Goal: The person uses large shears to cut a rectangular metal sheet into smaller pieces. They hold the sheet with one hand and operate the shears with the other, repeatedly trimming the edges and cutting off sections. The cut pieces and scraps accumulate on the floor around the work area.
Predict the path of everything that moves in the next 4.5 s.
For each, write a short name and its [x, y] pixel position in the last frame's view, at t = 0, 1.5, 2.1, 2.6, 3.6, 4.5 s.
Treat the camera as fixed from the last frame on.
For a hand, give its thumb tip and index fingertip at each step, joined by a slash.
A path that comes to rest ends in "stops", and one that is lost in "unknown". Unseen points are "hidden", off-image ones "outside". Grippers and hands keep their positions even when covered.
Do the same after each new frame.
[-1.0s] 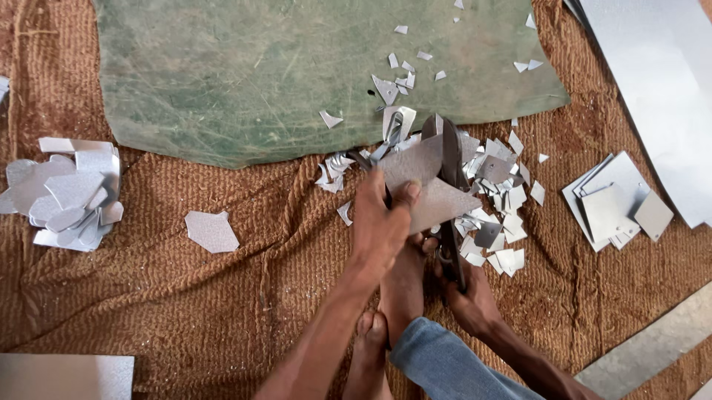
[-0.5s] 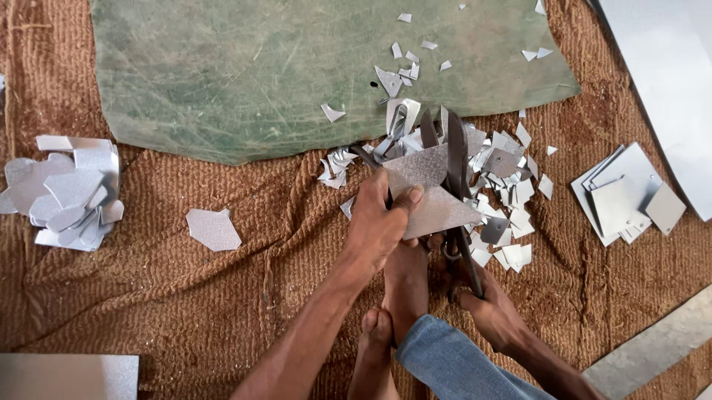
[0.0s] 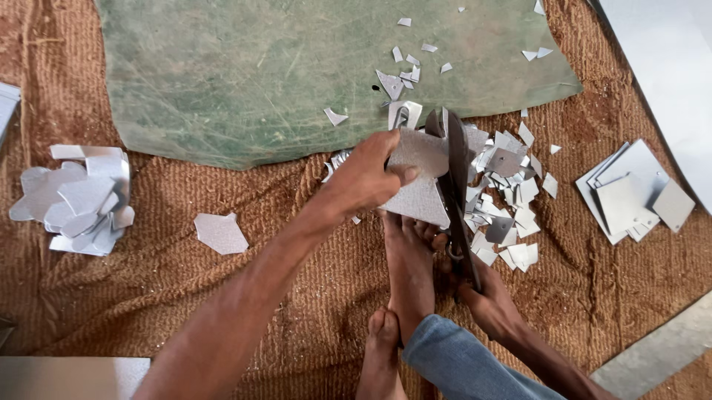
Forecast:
notched silver metal sheet piece: [419, 178] [421, 197] [412, 171] [426, 127] [412, 154] [413, 165]
left hand: [422, 176]/[417, 161] [424, 196]/[408, 176] [410, 184]/[407, 183] [413, 122]/[390, 118] [404, 168]/[381, 142] [401, 175]/[383, 155]
right hand: [460, 287]/[447, 272] [462, 303]/[452, 261] [464, 295]/[452, 270] [463, 296]/[450, 278] [462, 308]/[464, 264] [454, 297]/[446, 251]

